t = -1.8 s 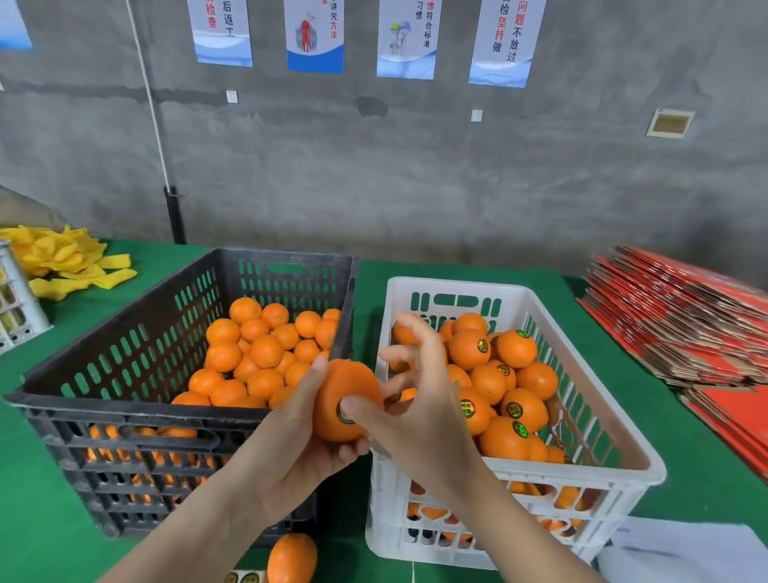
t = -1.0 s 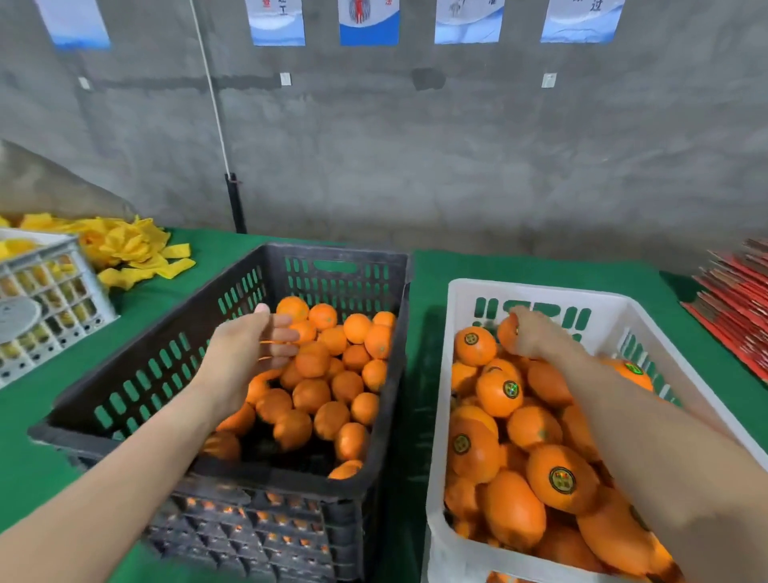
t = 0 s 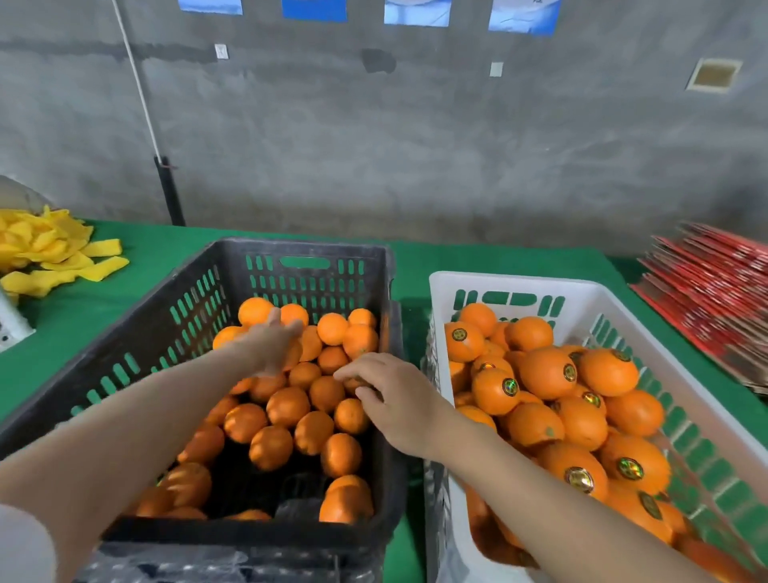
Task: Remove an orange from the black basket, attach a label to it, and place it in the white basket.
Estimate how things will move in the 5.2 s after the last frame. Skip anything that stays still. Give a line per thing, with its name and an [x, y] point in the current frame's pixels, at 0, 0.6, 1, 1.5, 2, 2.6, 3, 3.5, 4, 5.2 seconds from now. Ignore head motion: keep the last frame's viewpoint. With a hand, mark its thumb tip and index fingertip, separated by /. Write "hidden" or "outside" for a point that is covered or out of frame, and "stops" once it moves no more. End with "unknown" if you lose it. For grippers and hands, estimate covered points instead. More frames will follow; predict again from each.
orange: [286, 352] outside outside outside outside outside outside outside [691, 484] [701, 505]
round holographic sticker: hidden hidden hidden hidden outside outside outside outside [693, 470] hidden
left hand: [273, 361]/[298, 325] outside/[370, 557] outside outside outside outside outside outside outside outside
right hand: [358, 380]/[334, 368] outside outside outside outside outside outside outside [686, 512]/[696, 436] outside

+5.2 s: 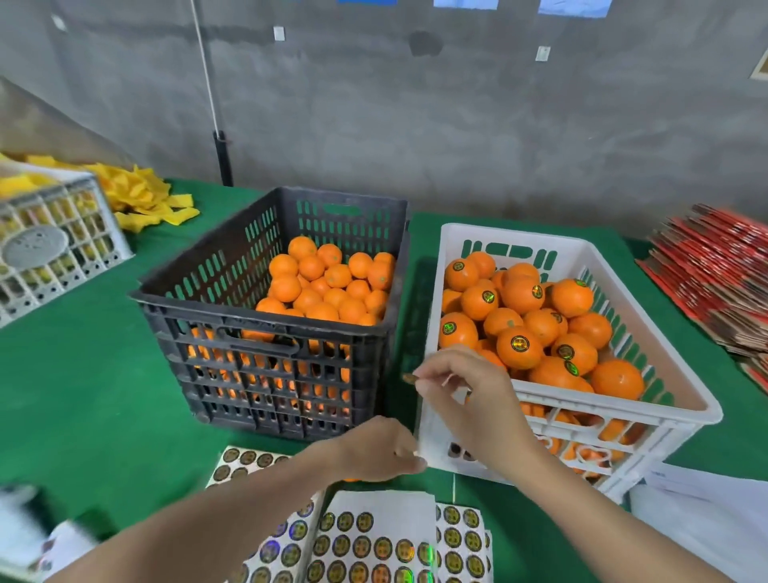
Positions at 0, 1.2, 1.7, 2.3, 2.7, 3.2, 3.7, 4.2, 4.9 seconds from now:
orange: hidden [303, 293] [330, 229] [379, 260] [392, 296] [503, 247] [500, 273] [512, 276] [512, 276]
sheet of round stickers: [374, 541] [374, 541] [374, 541] [374, 541] [374, 541] [374, 541] [374, 541] [374, 541] [407, 549]
round holographic sticker: [410, 377] [335, 261] [372, 246] [389, 262] [398, 308] [513, 242] hidden hidden hidden
left hand: [422, 461]/[409, 466] [295, 300]/[310, 273] [320, 205]/[350, 229] [381, 241]/[407, 235] [395, 286]/[413, 267] [369, 241]/[385, 260] [348, 249]/[370, 268] [403, 471]/[409, 477] [392, 477]/[390, 478]
right hand: [417, 383]/[412, 382] [338, 298]/[331, 253] [374, 251]/[370, 248] [389, 253]/[389, 260] [395, 292]/[426, 220] [490, 258]/[510, 222] [495, 274]/[513, 251] [426, 400]/[411, 391] [439, 475]/[431, 453]

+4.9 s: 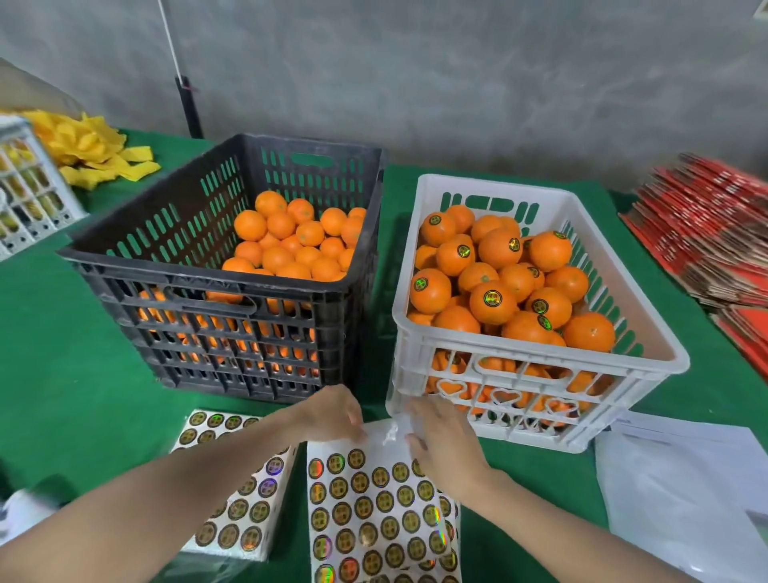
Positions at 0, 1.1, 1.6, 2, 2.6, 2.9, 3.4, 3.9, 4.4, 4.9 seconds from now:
orange: hidden hidden hidden hidden [250, 213] [281, 164] [314, 182] [355, 219] [361, 251] [475, 202]
sheet of round stickers: [374, 502] [377, 491] [376, 474] stops
round holographic sticker: hidden [370, 423] [312, 197] [296, 211] [311, 198] [319, 191] [330, 178] [369, 222] [371, 251] [491, 204]
left hand: [363, 435]/[361, 435] [382, 435]/[369, 439] [248, 194]/[260, 201] [243, 208]/[249, 205] [255, 224]/[273, 210] [284, 166]/[281, 158] [290, 158]/[333, 173] [358, 191]/[392, 170] [360, 229]/[379, 205] [379, 179]/[394, 192]
right hand: [409, 431]/[402, 411] [374, 402]/[375, 406] [330, 210]/[317, 196] [301, 234]/[295, 204] [303, 234]/[295, 193] [319, 201]/[316, 194] [347, 168]/[328, 185] [372, 210]/[371, 226] [371, 230]/[407, 139] [459, 225]/[475, 172]

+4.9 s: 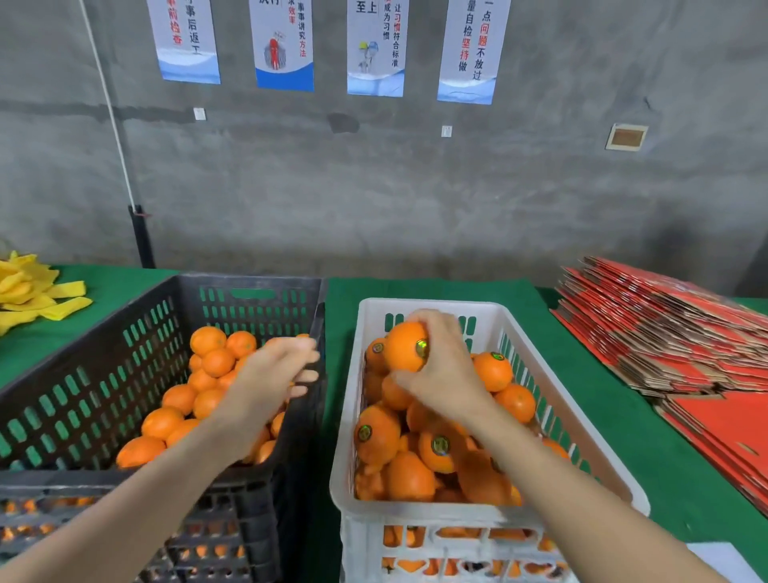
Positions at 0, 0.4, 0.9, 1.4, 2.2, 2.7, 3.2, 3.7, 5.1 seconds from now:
orange: [407, 346] [475, 334] [481, 342] [478, 348] stops
round holographic sticker: hidden hidden hidden hidden outside outside outside outside [219, 377]
left hand: [305, 338]/[322, 349] [255, 341]/[277, 349] [266, 352]/[288, 360] [305, 530]/[310, 554] outside outside outside outside unknown
right hand: [394, 372]/[402, 320] [468, 340]/[479, 317] [473, 343]/[478, 331] outside outside outside outside outside [236, 401]/[221, 380]

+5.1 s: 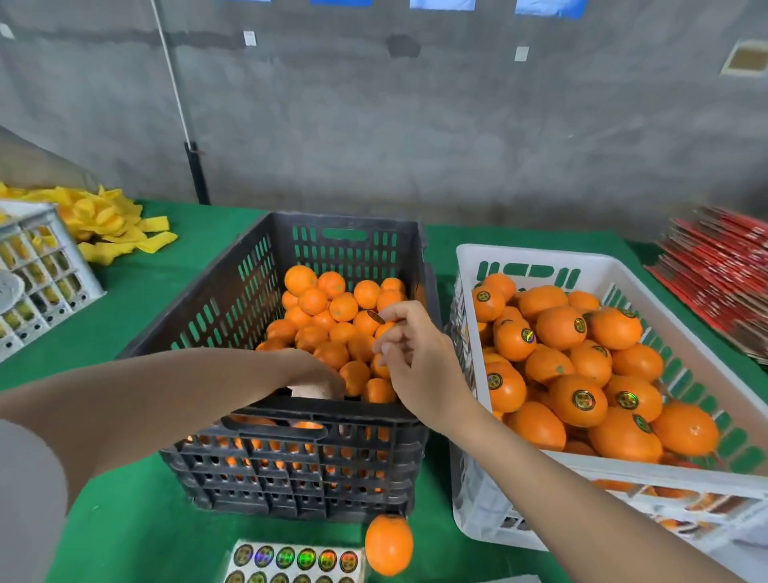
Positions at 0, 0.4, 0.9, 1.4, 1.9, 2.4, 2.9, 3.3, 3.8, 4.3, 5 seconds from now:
orange: hidden [370, 304] [450, 345] [489, 381] [576, 377] [638, 352] [641, 361] stops
orange: hidden hidden hidden hidden hidden hidden hidden [319, 380] [320, 373] [449, 348] outside
round holographic sticker: [376, 316] [424, 304] [484, 367] [521, 397] [600, 385] [629, 360] [647, 345] stops
right hand: [387, 341]/[380, 319] [428, 305]/[427, 309] [485, 359]/[488, 372] [518, 385]/[530, 375] [555, 396]/[575, 336] [634, 367]/[632, 333] [575, 319]/[564, 299] [402, 331]/[380, 320] [401, 335]/[380, 324] [470, 442]/[451, 428] [468, 568]/[456, 568]

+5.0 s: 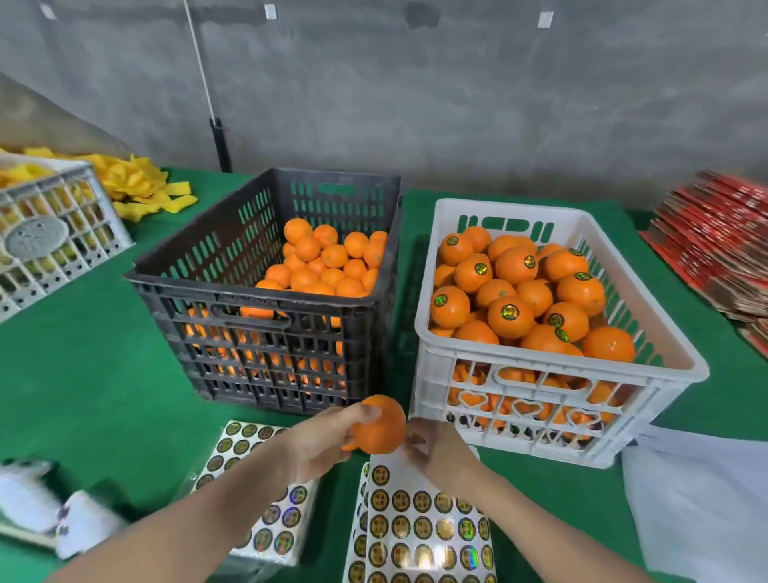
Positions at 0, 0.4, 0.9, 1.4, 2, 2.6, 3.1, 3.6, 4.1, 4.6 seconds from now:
orange: [378, 424] [389, 414] [378, 413] [384, 417] [385, 370] [406, 356] [478, 279] [482, 201] [443, 194] [443, 194]
sheet of round stickers: [422, 519] [419, 520] [428, 498] [425, 498] [422, 482] [422, 482] [422, 482] hidden hidden hidden
round holographic sticker: hidden [392, 455] [386, 464] [435, 405] [414, 387] [420, 372] [478, 326] [476, 276] [475, 240] [474, 213]
left hand: [386, 417]/[386, 415] [396, 400]/[397, 420] [383, 391]/[398, 437] [400, 437]/[387, 399] [385, 344]/[423, 383] [404, 338]/[444, 368] [451, 274]/[472, 329] [321, 234]/[334, 248] [332, 246]/[336, 245] unknown
right hand: [404, 441]/[397, 443] [402, 438]/[404, 434] [393, 463]/[390, 465] [435, 408]/[433, 408] [416, 378]/[413, 385] [416, 367]/[422, 366] [424, 336]/[461, 278] [478, 231]/[492, 207] [441, 215]/[454, 189] [368, 248]/[349, 238]

